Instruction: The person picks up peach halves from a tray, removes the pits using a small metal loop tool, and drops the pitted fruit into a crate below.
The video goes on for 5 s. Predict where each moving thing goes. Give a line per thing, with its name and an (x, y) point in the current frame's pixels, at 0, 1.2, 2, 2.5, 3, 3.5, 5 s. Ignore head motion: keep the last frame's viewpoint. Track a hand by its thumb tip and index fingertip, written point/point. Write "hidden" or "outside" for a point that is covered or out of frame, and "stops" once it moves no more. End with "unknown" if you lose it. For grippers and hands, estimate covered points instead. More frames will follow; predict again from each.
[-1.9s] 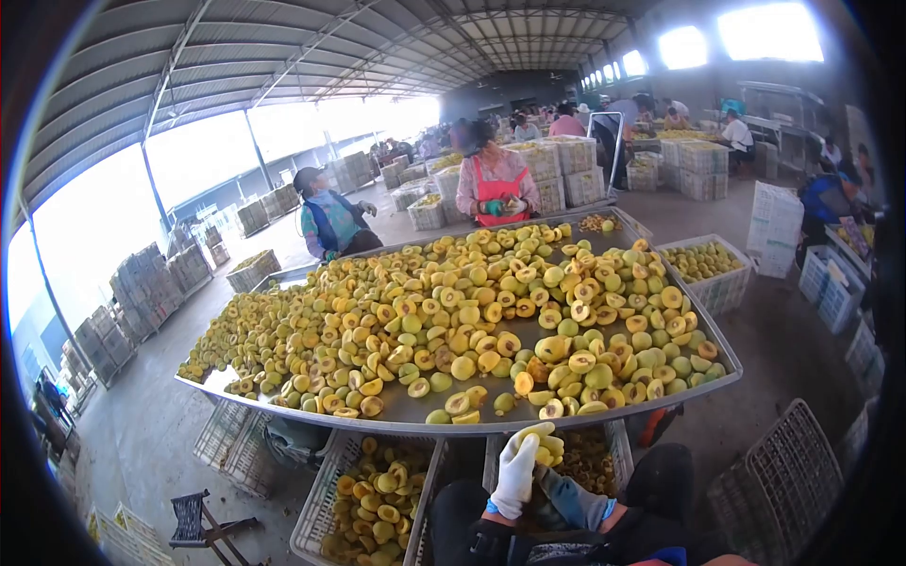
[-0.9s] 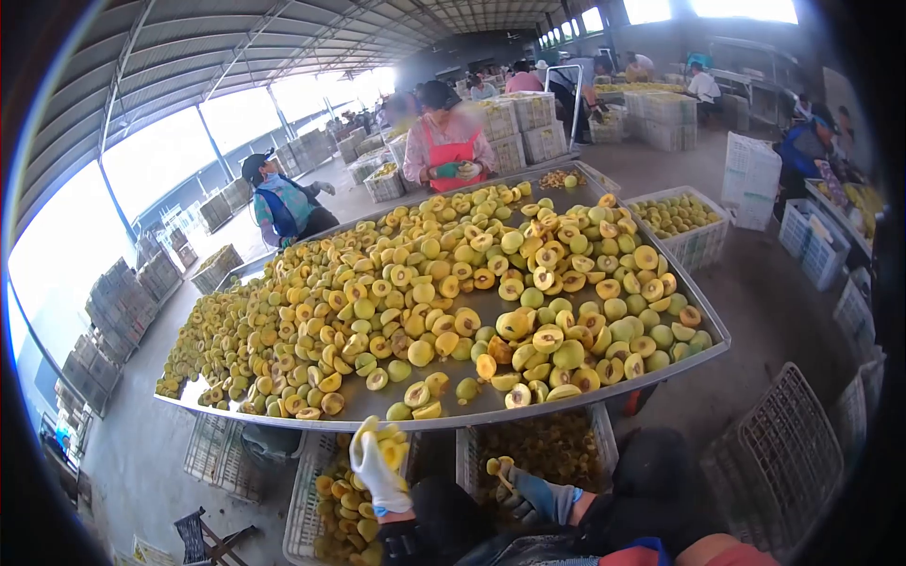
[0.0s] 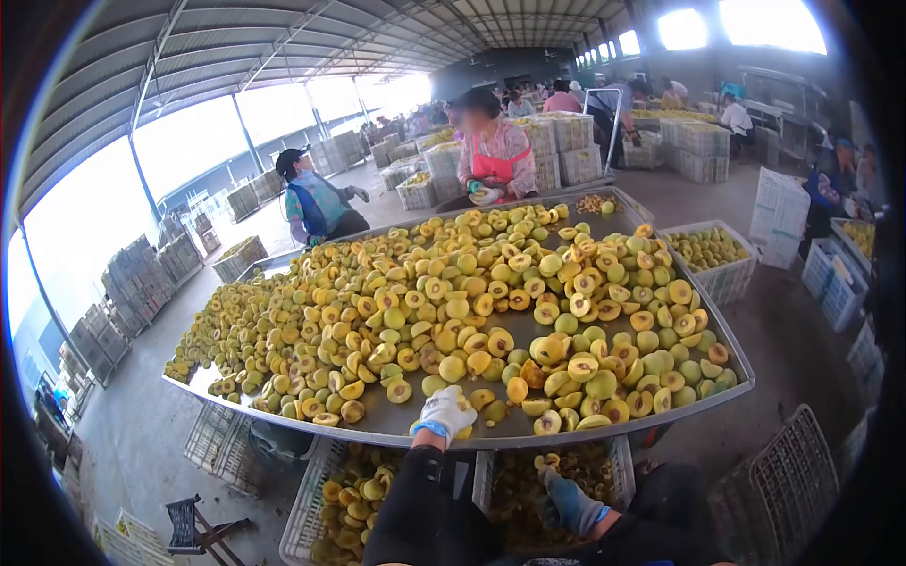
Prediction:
small metal loop pitting tool: (542, 466) (530, 459) (546, 473) (547, 479) (522, 476) hidden (517, 477)
yellow peach half: (460, 405) (510, 450) (523, 465) (516, 472) (517, 466) (520, 469) (499, 471)
left hand: (471, 411)/(460, 396) (477, 425)/(513, 421) (531, 464)/(535, 452) (524, 458)/(528, 460) (488, 450)/(517, 452) (500, 451)/(526, 458) (476, 448)/(494, 434)
right hand: (542, 471)/(536, 490) (524, 469)/(514, 473) (549, 465)/(546, 498) (562, 468)/(556, 500) (517, 487)/(509, 489) stops

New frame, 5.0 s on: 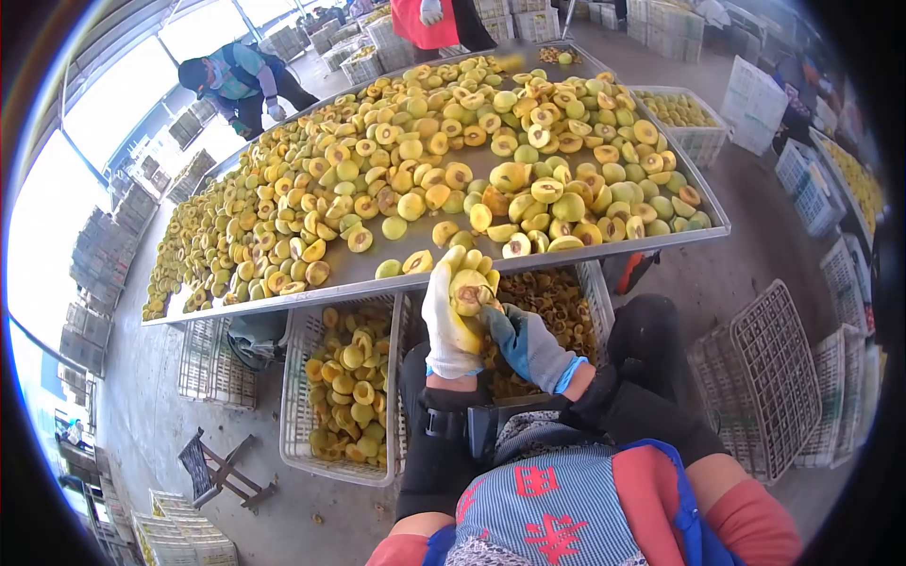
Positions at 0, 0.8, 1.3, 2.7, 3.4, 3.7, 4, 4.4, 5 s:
small metal loop pitting tool: (491, 301) (490, 314) (500, 308) hidden (503, 276) (505, 288) (503, 298) (503, 302) (504, 308)
yellow peach half: (470, 291) (490, 294) (502, 290) hidden hidden hidden hidden hidden hidden
yellow-green peach half: (388, 269) (388, 269) (388, 269) (385, 259) (474, 264) (499, 276) (496, 285) (482, 294) (480, 289)
left hand: (441, 266)/(460, 251) (479, 268)/(497, 266) (487, 262)/(511, 273) (399, 261)/(384, 252) (447, 237)/(478, 235) (470, 245)/(501, 253) (466, 255)/(504, 267) (465, 275)/(484, 297) (472, 276)/(487, 298)
right hand: (487, 315)/(482, 320) (490, 320)/(477, 332) (499, 299)/(516, 347) (511, 298)/(504, 335) (503, 293)/(491, 292) (503, 299)/(495, 301) (499, 311)/(495, 305) (489, 330)/(477, 327) (491, 341)/(476, 329)

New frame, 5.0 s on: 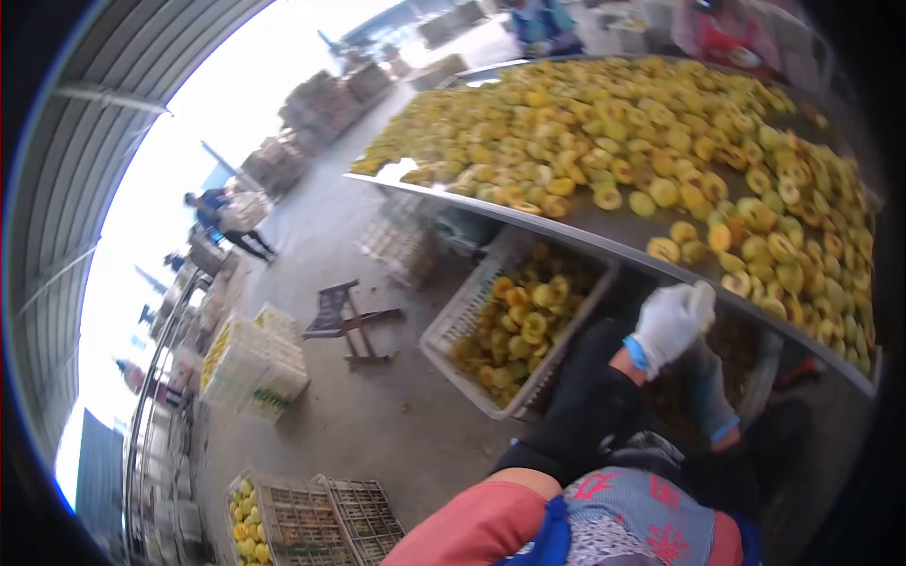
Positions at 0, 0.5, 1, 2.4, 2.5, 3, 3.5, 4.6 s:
small metal loop pitting tool: (709, 330) (707, 334) (712, 349) (711, 334) (710, 336) (711, 334) (710, 337) (726, 306)
yellow-green peach half: (704, 301) (715, 321) (603, 261) hidden hidden hidden hidden hidden
yellow peach half: (664, 250) (664, 250) (664, 250) (716, 316) (715, 319) (711, 326) (599, 265) hidden
yellow-green peach half: (643, 204) (643, 204) (643, 204) (643, 204) (643, 204) (643, 204) (643, 204) (715, 296)
left hand: (705, 285)/(702, 313) (716, 279)/(727, 317) (611, 233)/(600, 222) (720, 276)/(731, 297) (722, 277)/(733, 303) (717, 287)/(725, 320) (593, 239)/(605, 236) (706, 260)/(723, 273)
right hand: (679, 353)/(674, 335) (709, 339)/(687, 370) (725, 341)/(701, 381) (708, 335)/(696, 340) (708, 336)/(689, 341) (720, 339)/(704, 387) (711, 343)/(695, 381) (728, 315)/(702, 348)

